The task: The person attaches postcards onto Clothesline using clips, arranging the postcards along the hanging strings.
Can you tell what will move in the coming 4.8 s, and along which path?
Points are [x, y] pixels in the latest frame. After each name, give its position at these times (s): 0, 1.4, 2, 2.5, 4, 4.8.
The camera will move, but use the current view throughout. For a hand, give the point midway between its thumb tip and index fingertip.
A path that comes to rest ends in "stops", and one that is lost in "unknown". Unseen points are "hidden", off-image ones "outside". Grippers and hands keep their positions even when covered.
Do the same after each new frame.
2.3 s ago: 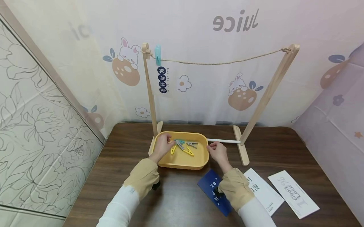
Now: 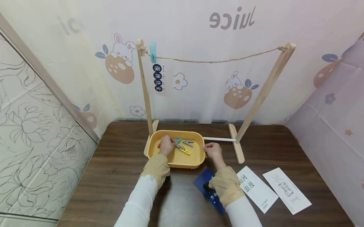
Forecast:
gray clothespin: [180, 147] [180, 149] [179, 149] [179, 149] [176, 152] [177, 155]
left hand: [180, 144] [182, 151] [180, 151] [182, 149] [181, 151] [181, 155]
right hand: [209, 149] [209, 149] [209, 149] [209, 149] [223, 162] [225, 184]

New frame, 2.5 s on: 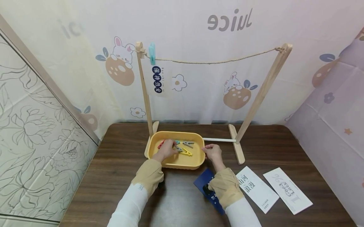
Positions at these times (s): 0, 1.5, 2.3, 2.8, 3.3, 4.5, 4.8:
gray clothespin: [179, 150] [176, 152] [176, 156] [177, 157] stops
dark blue postcard: [211, 191] [211, 191] [211, 191] [211, 191] [216, 191] [217, 196] [220, 197]
left hand: [182, 149] [181, 151] [181, 155] [181, 157] stops
right hand: [209, 150] [223, 162] [225, 185] [225, 184] [224, 188] [229, 191] [233, 192]

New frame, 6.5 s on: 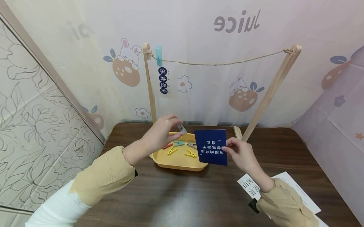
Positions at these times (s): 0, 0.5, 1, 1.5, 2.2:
gray clothespin: [181, 128] [182, 110] [183, 95] [183, 79] [185, 61]
dark blue postcard: [211, 147] [206, 131] [201, 116] [200, 105] [196, 93]
left hand: [189, 130] [191, 112] [193, 96] [193, 81] [193, 58]
right hand: [230, 148] [225, 132] [220, 118] [218, 106] [214, 94]

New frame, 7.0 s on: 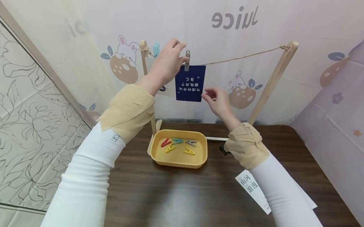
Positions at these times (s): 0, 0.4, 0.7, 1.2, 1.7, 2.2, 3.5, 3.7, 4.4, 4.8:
left hand: [192, 50] [188, 59] [187, 73] [188, 99] [188, 119] [190, 136] [190, 149] stops
right hand: [210, 92] [212, 102] [212, 112] [212, 128] [213, 138] [214, 146] [211, 153] stops

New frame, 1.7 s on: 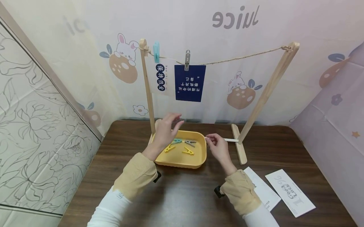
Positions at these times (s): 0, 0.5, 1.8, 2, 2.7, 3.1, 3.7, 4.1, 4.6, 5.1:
left hand: [188, 119] [189, 136] [189, 150] [189, 151] [191, 151] [190, 151] [191, 150] [191, 148] [189, 146] [190, 152]
right hand: [212, 138] [214, 147] [211, 153] [211, 153] [211, 153] [211, 153] [211, 153] [211, 153] [212, 153] [222, 160]

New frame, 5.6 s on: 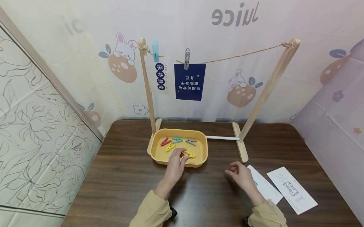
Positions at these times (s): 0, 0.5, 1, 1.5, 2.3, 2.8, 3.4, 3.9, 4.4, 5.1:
yellow clothespin: [189, 154] [189, 158] [188, 160] [188, 161] [188, 163] [190, 160] [193, 146] [197, 136] [201, 126] [207, 113]
white postcard with black Chinese characters: [262, 187] [262, 187] [262, 187] [257, 189] [257, 192] [259, 191] [259, 186] [255, 175] [246, 158] [237, 140]
left hand: [194, 154] [193, 157] [192, 159] [192, 160] [192, 163] [195, 159] [198, 146] [202, 136] [207, 126] [214, 112]
right hand: [235, 170] [252, 176] [263, 182] [264, 184] [265, 186] [269, 185] [273, 178] [270, 170] [264, 155] [259, 139]

